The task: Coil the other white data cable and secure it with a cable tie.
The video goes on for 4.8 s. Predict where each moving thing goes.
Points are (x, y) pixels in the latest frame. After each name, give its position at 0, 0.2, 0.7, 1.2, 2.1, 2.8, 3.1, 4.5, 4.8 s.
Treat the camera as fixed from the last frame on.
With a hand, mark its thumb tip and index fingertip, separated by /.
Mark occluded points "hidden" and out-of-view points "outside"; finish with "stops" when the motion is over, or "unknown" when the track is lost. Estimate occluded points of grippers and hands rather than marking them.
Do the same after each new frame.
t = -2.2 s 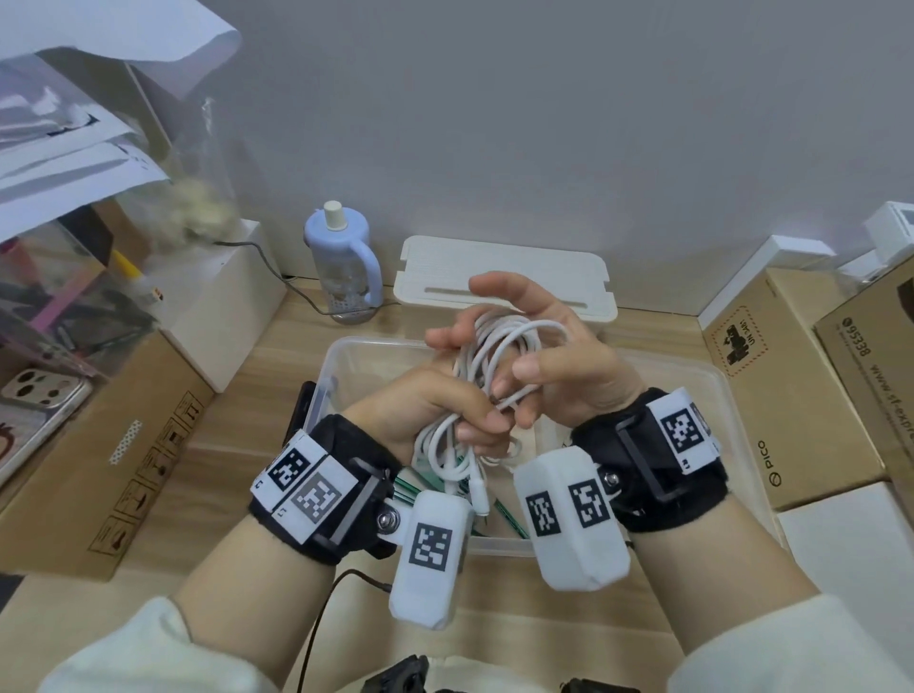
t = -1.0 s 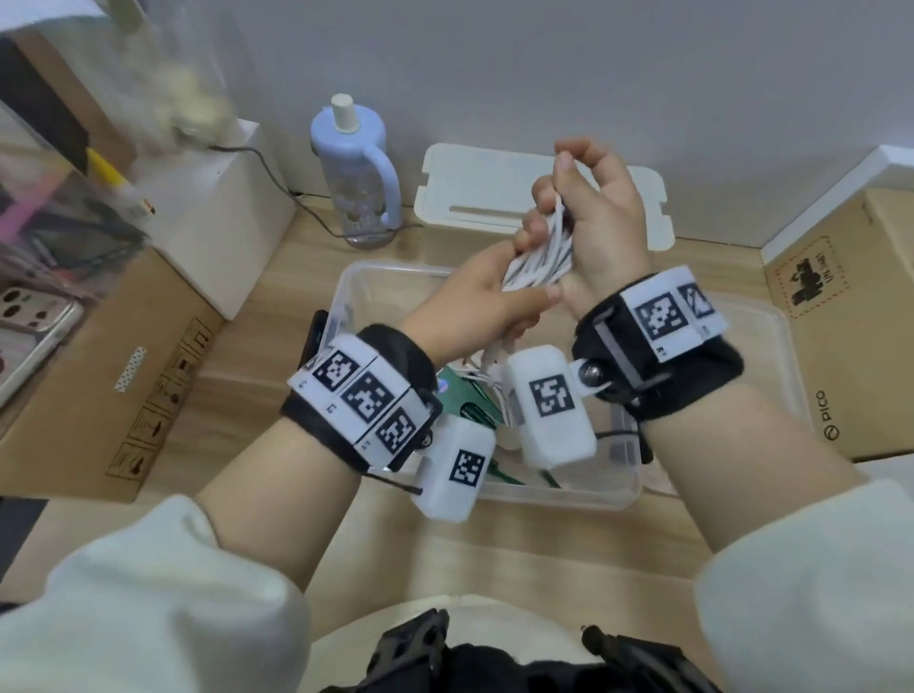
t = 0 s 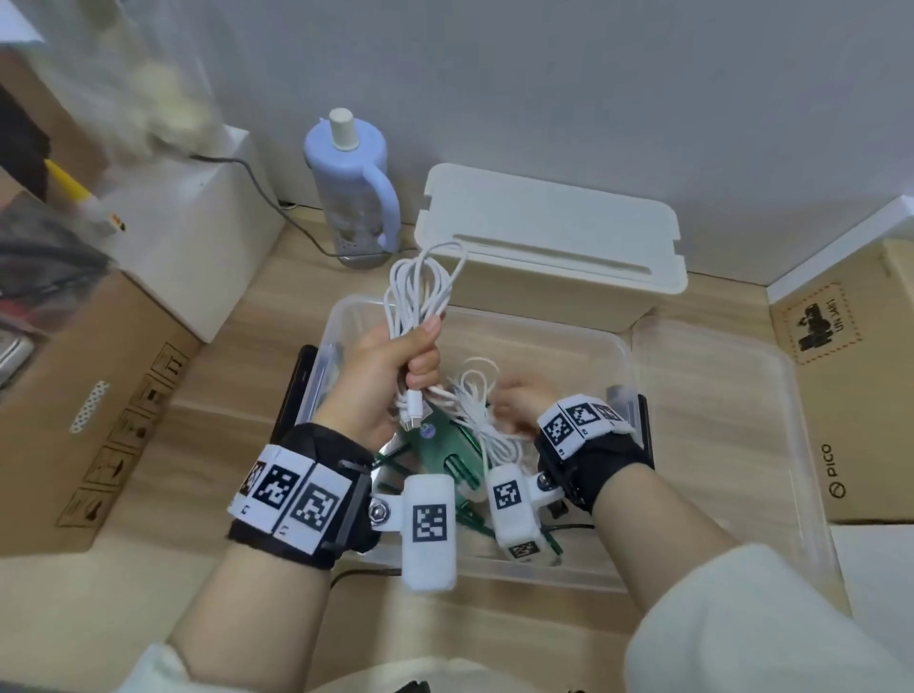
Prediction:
white data cable: (417, 321) (400, 315) (364, 301) (337, 300) (340, 300) (383, 314) (393, 312) (496, 363) (589, 489)
white cable tie: hidden hidden hidden hidden hidden (479, 302) (466, 346) (548, 372) (508, 415)
left hand: (438, 324)/(443, 315) (426, 319)/(426, 314) (392, 307)/(389, 299) (359, 303)/(364, 298) (368, 303)/(366, 298) (420, 318)/(405, 326) (435, 318)/(436, 325) (546, 406)/(525, 394) (616, 561)/(598, 552)
right hand: (489, 395)/(483, 399) (506, 405)/(499, 401) (520, 389)/(526, 390) (454, 396)/(461, 383) (460, 417)/(435, 409) (491, 329)/(498, 345) (456, 384)/(455, 411) (535, 355)/(568, 400) (513, 410)/(561, 447)

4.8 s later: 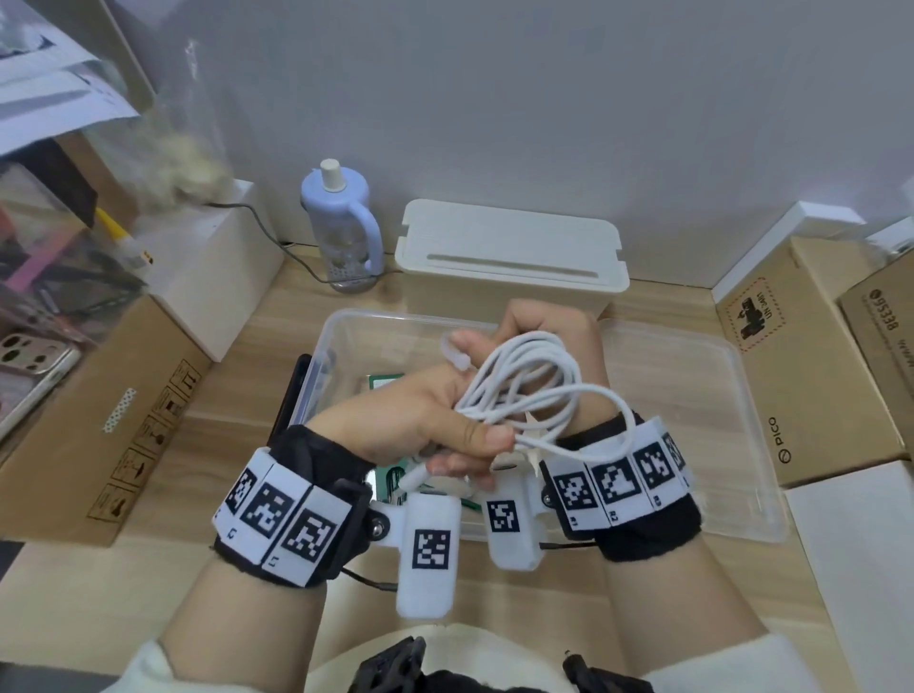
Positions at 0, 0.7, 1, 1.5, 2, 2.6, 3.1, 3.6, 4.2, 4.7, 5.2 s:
white data cable: (511, 393) (476, 310) (412, 296) (435, 305) (450, 318) (462, 308) (467, 298) (470, 292) (470, 299) (469, 306) (459, 300)
white cable tie: (456, 353) (455, 335) (404, 311) (445, 315) (476, 300) (488, 293) (484, 305) (483, 305) (485, 309) (478, 321) (477, 311)
left hand: (528, 433)/(525, 443) (494, 340)/(500, 324) (434, 298)/(442, 304) (457, 328)/(471, 332) (452, 323)/(435, 262) (461, 292)/(472, 307) (455, 291)/(471, 305) (454, 293)/(465, 316) (460, 298)/(469, 321) (467, 311)/(476, 330) (462, 307)/(470, 320)
right hand: (463, 357)/(502, 383) (474, 329)/(462, 321) (488, 351)/(458, 339) (433, 331)/(434, 307) (465, 312)/(459, 306) (465, 294)/(470, 289) (525, 280)/(494, 298) (532, 282)/(499, 298) (514, 273)/(500, 304) (485, 301)/(486, 320) (491, 289)/(485, 314)

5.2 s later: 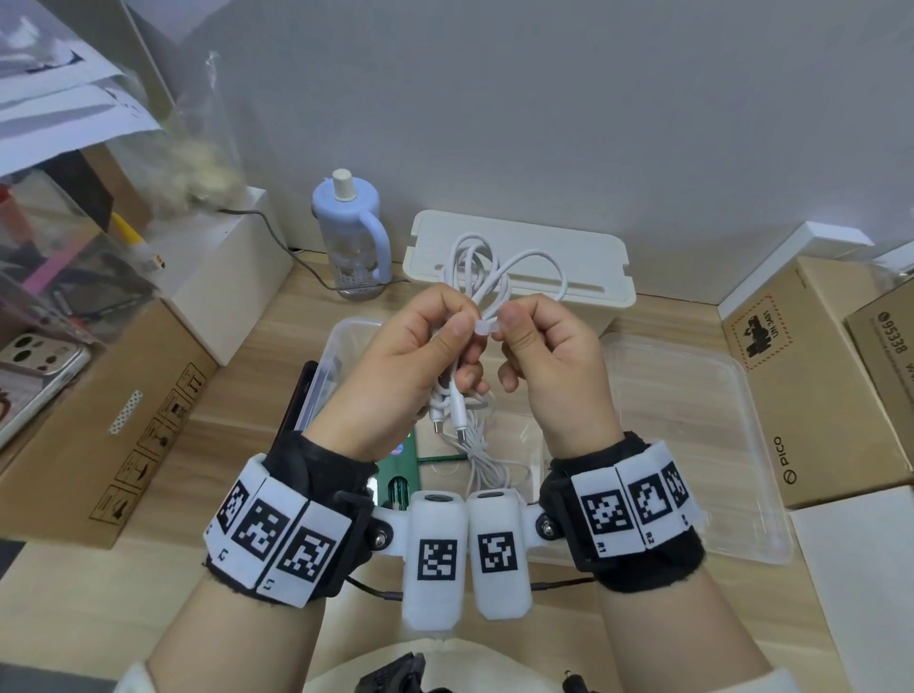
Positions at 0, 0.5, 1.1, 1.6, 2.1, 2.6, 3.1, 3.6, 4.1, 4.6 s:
white data cable: (468, 314) (468, 308) (478, 316) (479, 314) (480, 314) (459, 318) (445, 323) (439, 317) (450, 337) (479, 330)
white cable tie: (486, 326) (490, 327) (488, 331) (489, 332) (492, 334) (495, 339) (480, 338) (468, 335) (432, 339) (500, 331)
left hand: (471, 321)/(478, 334) (479, 322)/(478, 334) (474, 324)/(476, 339) (473, 325)/(475, 342) (483, 327)/(483, 343) (493, 331)/(475, 330) (465, 329)/(415, 260) (445, 320)/(435, 287) (457, 352)/(450, 300) (490, 343)/(509, 319)
right hand: (501, 305)/(494, 329) (498, 306)/(499, 337) (517, 314)/(503, 342) (511, 310)/(495, 336) (508, 323)/(498, 348) (449, 347)/(505, 344) (491, 326)/(504, 369) (489, 327)/(510, 367) (476, 331)/(484, 280) (548, 281)/(534, 323)

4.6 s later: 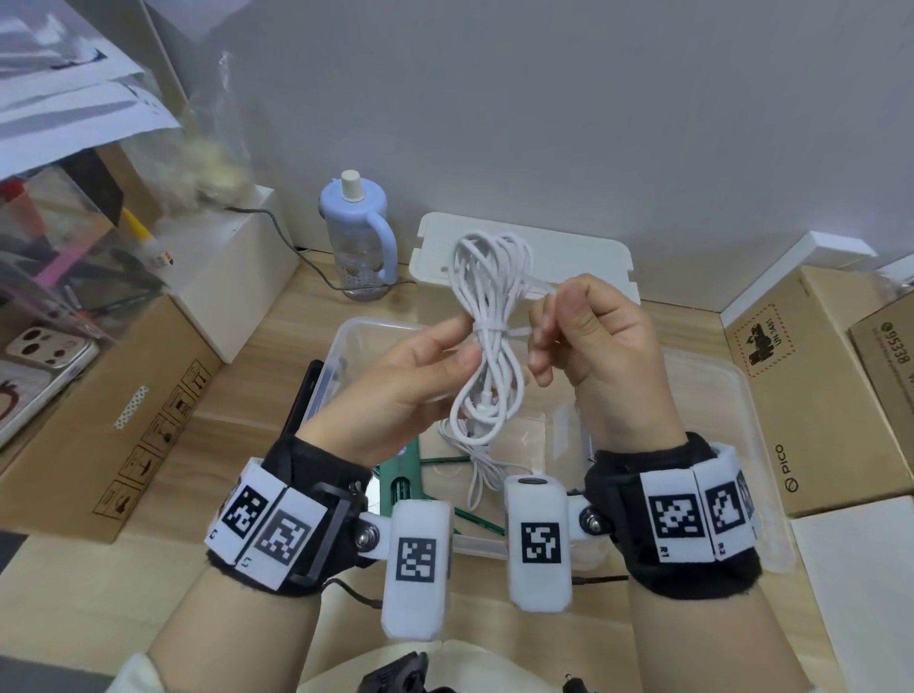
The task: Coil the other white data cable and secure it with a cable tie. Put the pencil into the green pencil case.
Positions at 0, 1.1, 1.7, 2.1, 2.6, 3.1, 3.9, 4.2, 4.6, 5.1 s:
white data cable: (488, 332) (486, 339) (484, 341) (485, 333) (486, 343) (472, 392) (489, 414) (482, 414) (475, 425) (475, 425)
white cable tie: (511, 333) (493, 338) (489, 343) (488, 330) (491, 342) (476, 354) hidden hidden hidden hidden
green pencil case: (400, 469) (400, 469) (400, 469) (400, 469) (400, 469) (400, 469) (400, 469) (400, 469) (418, 386) (389, 295)
left hand: (500, 345)/(517, 321) (510, 355)/(488, 328) (506, 366)/(498, 333) (483, 346)/(506, 305) (492, 351)/(519, 314) (509, 372)/(518, 369) (436, 389)/(440, 384) (408, 413)/(393, 420) (418, 445)/(422, 446) (428, 393)/(430, 395)
right hand: (561, 285)/(545, 326) (508, 331)/(512, 322) (504, 343)/(501, 332) (503, 330)/(503, 314) (486, 345)/(503, 320) (480, 349)/(472, 347) (496, 437)/(505, 429) (488, 431)/(503, 419) (460, 425)/(472, 415) (415, 428)/(411, 392)

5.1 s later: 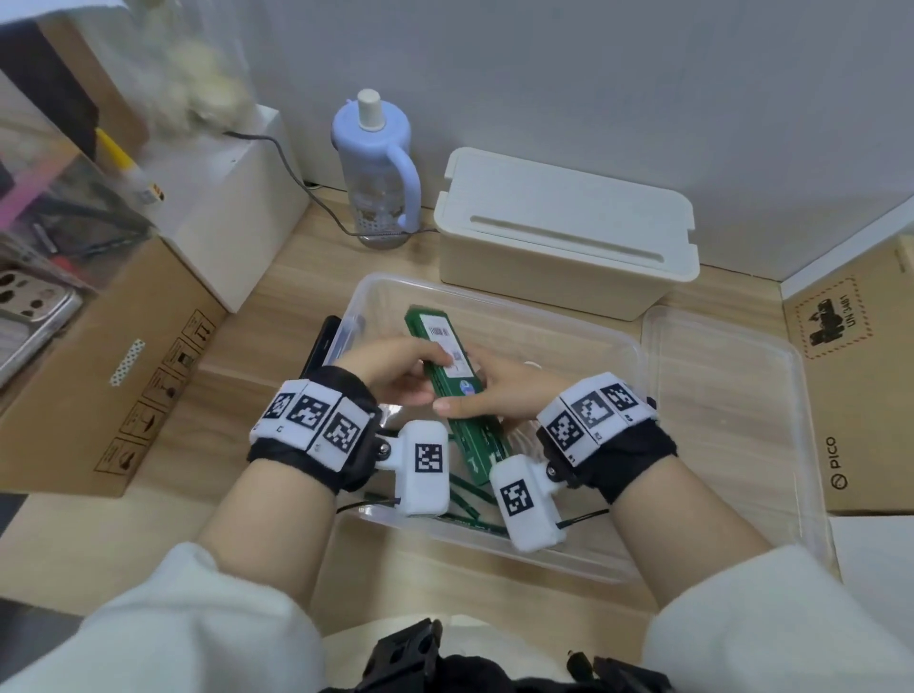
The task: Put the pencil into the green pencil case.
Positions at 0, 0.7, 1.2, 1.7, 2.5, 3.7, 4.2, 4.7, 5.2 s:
green pencil case: hidden (301, 312) (247, 269) (223, 283) (298, 355) (311, 360) (285, 377) (300, 375) (321, 360)
pair of green pencils: (470, 443) (470, 443) (395, 432) (433, 353) (554, 401) (443, 352) (572, 257) (664, 254) (521, 428)
left hand: (450, 365)/(452, 365) (316, 277)/(377, 282) (291, 283)/(363, 292) (290, 269)/(364, 280) (300, 260)/(392, 276) (313, 258)/(407, 253) (317, 282)/(384, 269) (310, 281)/(374, 267) (304, 260)/(377, 245)
right hand: (435, 407)/(431, 363) (423, 451)/(419, 417) (437, 449)/(435, 444) (425, 382)/(423, 383) (450, 364)/(424, 329) (393, 439)/(410, 320) (566, 251)/(505, 285) (644, 235)/(618, 242) (466, 361)/(459, 368)

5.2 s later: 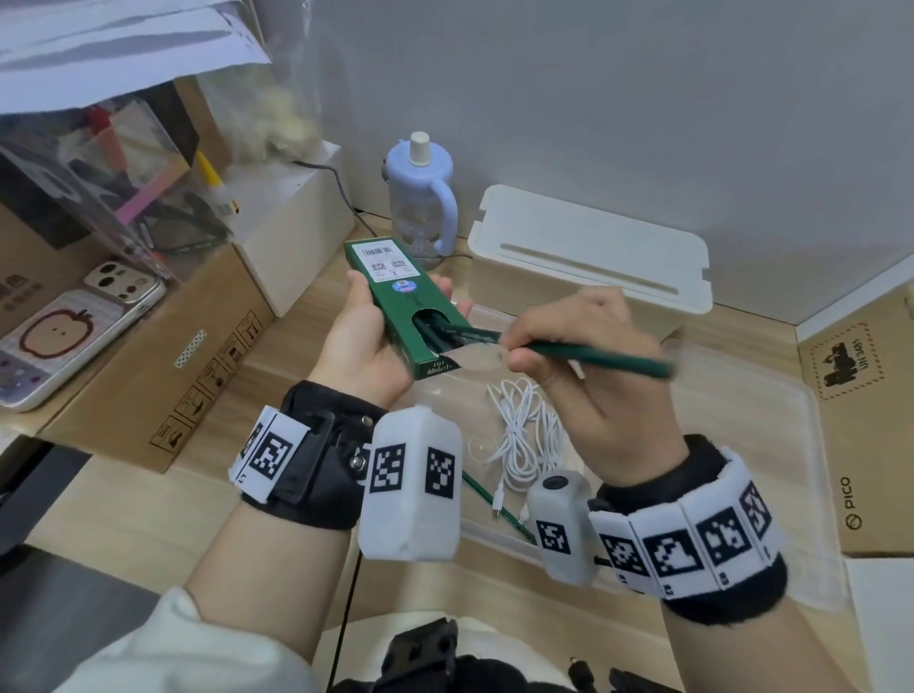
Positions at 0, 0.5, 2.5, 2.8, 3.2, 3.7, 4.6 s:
green pencil case: (408, 302) (389, 298) (349, 357) (331, 366) (327, 376) (379, 337) (377, 322)
pair of green pencils: (550, 349) (446, 357) hidden hidden hidden hidden hidden
pair of green pencils: (497, 507) (497, 507) (460, 535) (422, 404) (401, 459) (509, 317) (435, 354)
left hand: (361, 265)/(422, 257) (331, 264)/(401, 257) (311, 324)/(357, 315) (298, 331)/(343, 322) (285, 341)/(340, 331) (328, 291)/(383, 280) (331, 285)/(394, 271)
right hand: (502, 335)/(495, 345) (477, 397)/(470, 374) (416, 478)/(406, 474) (429, 391)/(417, 386) (385, 458)/(384, 447) (496, 306)/(497, 295) (506, 389)/(434, 267)

